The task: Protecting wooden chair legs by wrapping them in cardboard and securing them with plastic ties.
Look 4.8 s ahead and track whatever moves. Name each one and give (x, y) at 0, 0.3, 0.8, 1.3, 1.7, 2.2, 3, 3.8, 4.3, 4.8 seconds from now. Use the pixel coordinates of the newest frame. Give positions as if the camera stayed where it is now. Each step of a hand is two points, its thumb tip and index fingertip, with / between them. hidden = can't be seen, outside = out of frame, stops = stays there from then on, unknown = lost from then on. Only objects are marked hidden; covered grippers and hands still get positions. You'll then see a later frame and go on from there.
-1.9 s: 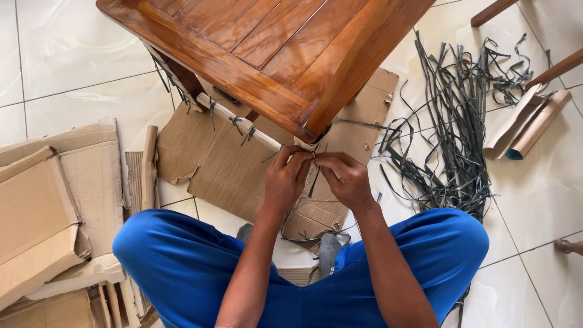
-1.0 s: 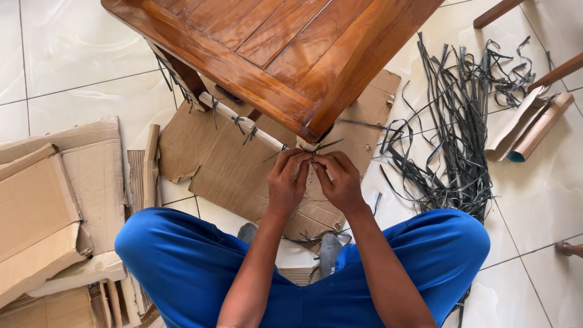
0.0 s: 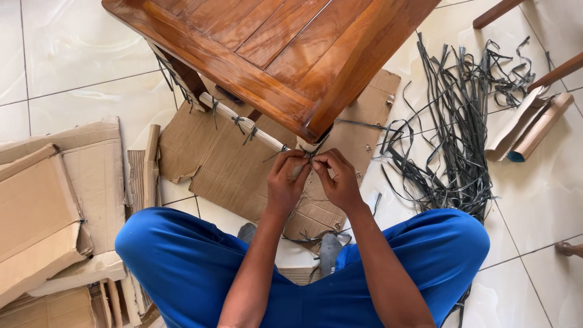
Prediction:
dark plastic tie strip: hidden hidden hidden hidden hidden hidden (336, 196) (324, 185) (316, 179) (363, 149)
left hand: (311, 164)/(307, 162) (310, 163)/(307, 163) (309, 162)/(308, 166) (308, 161)/(305, 162) (305, 172)/(300, 170) (302, 197)/(301, 194) (318, 199)/(316, 197) (323, 180)/(325, 178) (291, 168)/(301, 168) (276, 145)/(275, 138)
right hand: (315, 162)/(311, 162) (323, 159)/(318, 153) (333, 139)/(330, 140) (331, 137)/(332, 130) (349, 145)/(351, 140) (338, 178)/(338, 173) (356, 205)/(357, 204) (330, 173)/(326, 168) (325, 183)/(327, 185) (364, 138)/(362, 143)

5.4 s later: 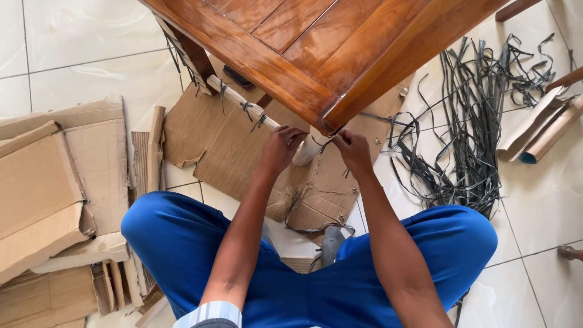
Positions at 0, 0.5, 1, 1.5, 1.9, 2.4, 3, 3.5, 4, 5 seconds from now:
dark plastic tie strip: (333, 138) (320, 153) (316, 158) (315, 163) (315, 167) (314, 160) (319, 169) (323, 170) (324, 170) (310, 159)
left hand: (304, 137)/(306, 136) (305, 156)/(306, 155) (310, 155)/(309, 157) (316, 158)/(314, 162) (318, 160)/(317, 162) (320, 166)/(319, 167) (321, 170)/(314, 161) (326, 167)/(324, 164) (328, 167)/(323, 170) (309, 163)/(309, 162)
right hand: (331, 137)/(331, 140) (332, 154)/(328, 158) (327, 160)/(324, 163) (319, 169)/(318, 174) (316, 175)/(315, 179) (308, 158)/(316, 160) (328, 161)/(328, 169) (339, 160)/(331, 179) (333, 163)/(334, 163) (318, 164)/(313, 162)

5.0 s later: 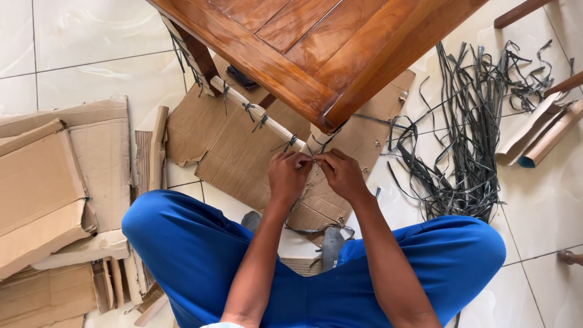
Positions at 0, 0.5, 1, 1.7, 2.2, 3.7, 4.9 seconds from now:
left hand: (311, 161)/(311, 160) (294, 146)/(303, 151) (311, 154)/(311, 156) (312, 162)/(313, 156) (310, 162)/(309, 160) (306, 167)/(308, 164) (308, 156)/(310, 154)

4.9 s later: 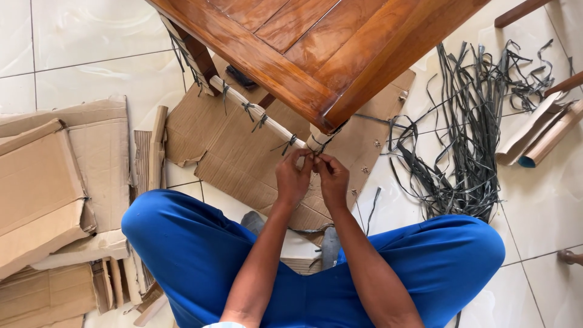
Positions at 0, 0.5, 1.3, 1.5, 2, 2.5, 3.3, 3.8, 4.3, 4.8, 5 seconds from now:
dark plastic tie strip: (315, 156) (315, 156) (313, 154) (314, 156) (313, 156) (315, 155) (314, 153) (320, 144) stops
left hand: (310, 156)/(313, 155) (312, 157)/(316, 156) (311, 157)/(313, 156) (312, 159)/(314, 155) (310, 159)/(311, 156) (306, 154)/(308, 150) (317, 161)/(311, 159) (311, 160)/(305, 159) (326, 191)/(322, 189) (330, 200)/(330, 201) (327, 206)/(325, 209)
right hand: (317, 159)/(315, 155) (317, 157)/(320, 154) (316, 160)/(316, 155) (317, 161)/(316, 157) (316, 161)/(316, 158) (320, 160)/(323, 158) (313, 168)/(313, 167) (316, 179)/(316, 174) (343, 185)/(343, 182) (354, 205)/(353, 201) (350, 196)/(348, 192)

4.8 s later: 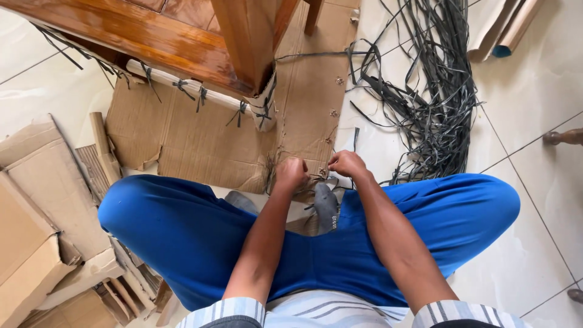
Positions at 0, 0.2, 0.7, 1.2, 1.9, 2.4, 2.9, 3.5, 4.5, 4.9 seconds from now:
dark plastic tie strip: (317, 175) (314, 180) (304, 121) (304, 129) (300, 131) (291, 113) (268, 128) (270, 143) stops
left hand: (304, 172)/(305, 172) (303, 179)/(304, 182) (293, 132)/(293, 133) (306, 152)/(305, 151) (245, 125)/(238, 115) (247, 110)/(248, 106) (258, 138)/(260, 137) (271, 145)/(271, 146) (270, 145)/(270, 142) (273, 157)/(273, 150)
right hand: (330, 169)/(329, 165) (323, 161)/(321, 158) (325, 138)/(322, 135) (306, 132)/(300, 133) (292, 96)/(287, 91) (278, 101)/(278, 103) (283, 117)/(283, 120) (275, 144)/(276, 143) (277, 151)/(276, 147) (271, 149)/(269, 144)

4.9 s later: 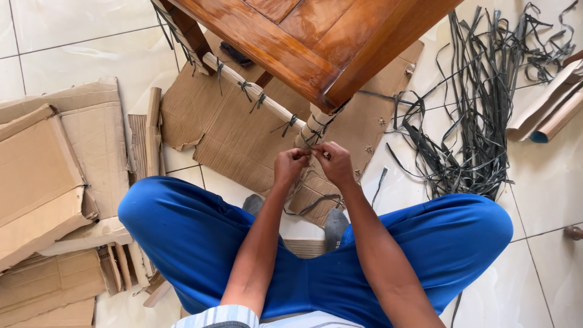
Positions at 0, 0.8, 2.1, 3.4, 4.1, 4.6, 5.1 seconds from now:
dark plastic tie strip: (310, 150) (310, 148) (304, 146) (311, 138) (315, 140) (312, 149) (314, 144)
left hand: (309, 161)/(311, 154) (303, 145)/(305, 146) (303, 153)/(300, 151) (295, 146)/(294, 146) (307, 156)/(311, 150) (312, 157)/(314, 153) (311, 160)/(314, 153)
right hand: (312, 153)/(312, 148) (312, 151)/(312, 154) (311, 152)/(311, 146) (327, 132)/(329, 134) (326, 143)/(324, 146) (310, 156)/(310, 154) (314, 146)/(316, 146)

